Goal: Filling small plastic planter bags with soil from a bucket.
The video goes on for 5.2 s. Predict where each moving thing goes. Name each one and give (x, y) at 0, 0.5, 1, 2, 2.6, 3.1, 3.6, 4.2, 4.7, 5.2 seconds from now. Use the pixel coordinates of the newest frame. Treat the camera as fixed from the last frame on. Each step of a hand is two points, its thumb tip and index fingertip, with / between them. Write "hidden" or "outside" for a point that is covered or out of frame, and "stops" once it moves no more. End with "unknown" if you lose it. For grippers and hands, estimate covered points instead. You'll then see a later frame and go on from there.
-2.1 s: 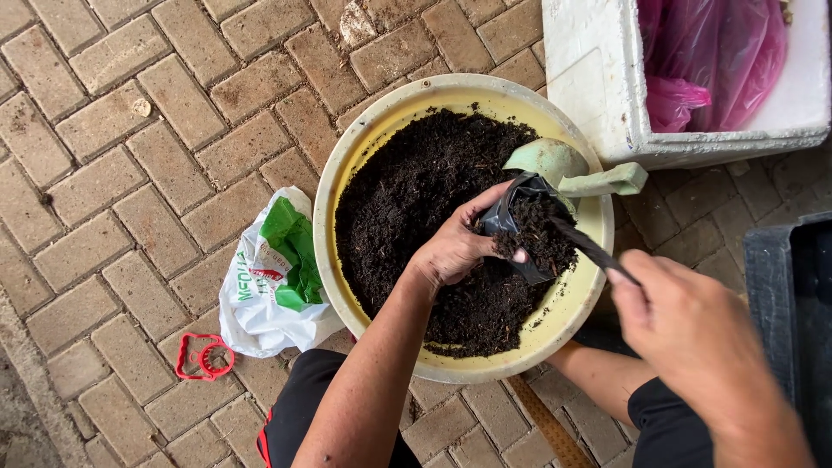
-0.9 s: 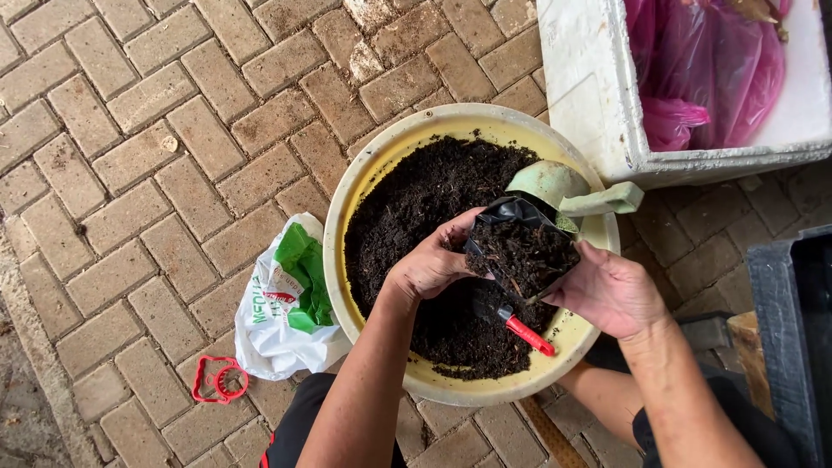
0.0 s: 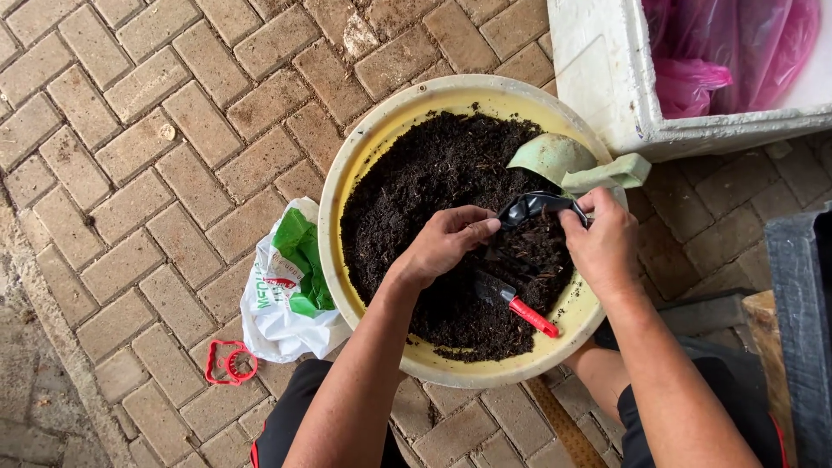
black plastic planter bag: (536, 234) (511, 215) (508, 227) (513, 213) (514, 232) (518, 202) (511, 211) (511, 234) (512, 231) (528, 217)
left hand: (495, 242)/(499, 223) (478, 213)/(473, 220) (463, 220)/(462, 225) (480, 209)/(477, 203) (466, 214)/(466, 212) (489, 201)/(483, 208) (471, 230)/(471, 220) (457, 219)/(461, 224) (469, 209)/(479, 219) (471, 208)/(480, 207)
right hand: (563, 210)/(577, 212) (545, 220)/(540, 210) (542, 219)/(545, 223) (550, 213)/(554, 212) (555, 219)/(564, 226) (543, 223)/(541, 236) (537, 225)/(534, 234) (546, 231)/(557, 244) (547, 222)/(554, 233) (554, 241)/(555, 258)

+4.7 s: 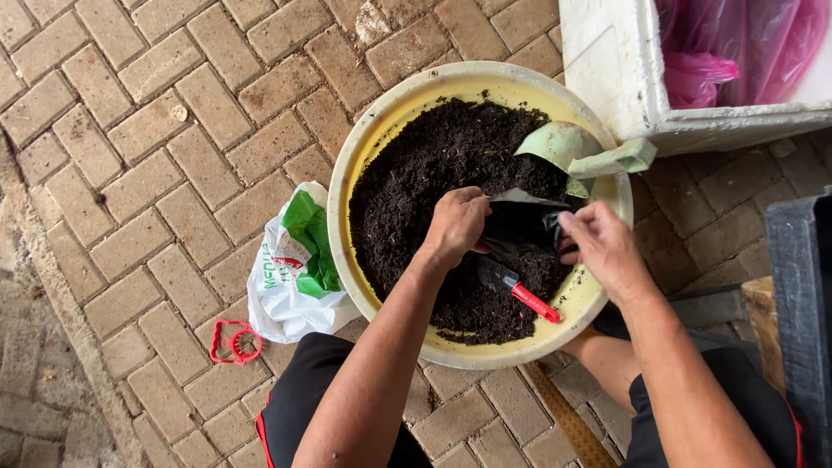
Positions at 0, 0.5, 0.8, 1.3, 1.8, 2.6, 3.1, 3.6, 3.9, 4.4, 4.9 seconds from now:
black plastic planter bag: (525, 227) (541, 215) (536, 207) (540, 216) (541, 208) (536, 257) (525, 246) (506, 175) (470, 130) (507, 134) (501, 135)
small trowel with red handle: (517, 289) (517, 289) (517, 289) (517, 289) (517, 289) (517, 289) (517, 289) (517, 289) (499, 295) (495, 223) (477, 258)
left hand: (481, 204)/(492, 215) (484, 204)/(493, 203) (489, 202)/(499, 201) (493, 200)/(503, 204) (503, 189)/(493, 212) (489, 214)/(518, 233) (482, 225)/(507, 228) (455, 196)/(479, 198) (424, 169)/(456, 161) (433, 163)/(461, 162) (429, 162)/(461, 157)
right hand: (561, 219)/(567, 231) (567, 239)/(568, 256) (561, 244)/(567, 242) (568, 231)/(586, 237) (528, 235)/(532, 236) (557, 199)/(555, 203) (564, 232)/(574, 241) (560, 265)/(559, 248) (515, 318)/(528, 313) (542, 245)/(554, 244) (512, 281)/(520, 282)

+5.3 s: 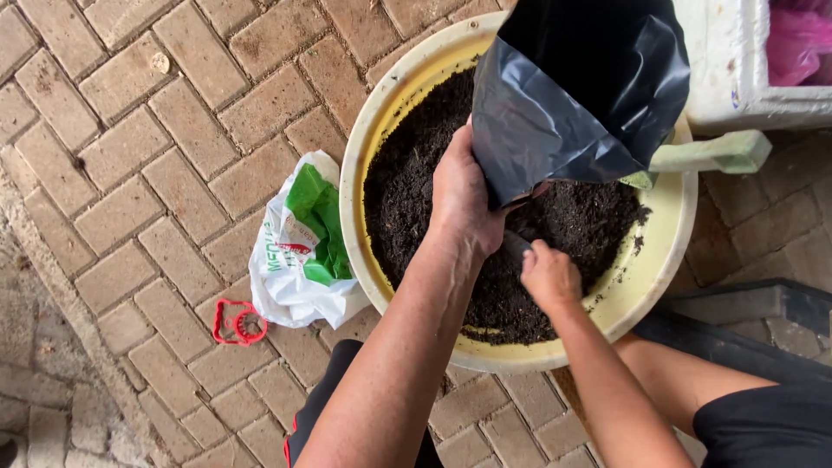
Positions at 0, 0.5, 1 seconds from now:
black plastic planter bag: (580, 94) (603, 99) (561, 95)
small trowel with red handle: (520, 250) (556, 257) (529, 298)
left hand: (473, 133)/(510, 127) (480, 117)/(522, 122) (455, 111)/(494, 117)
right hand: (528, 259)/(530, 262) (560, 268)/(568, 262) (533, 284)/(537, 270)

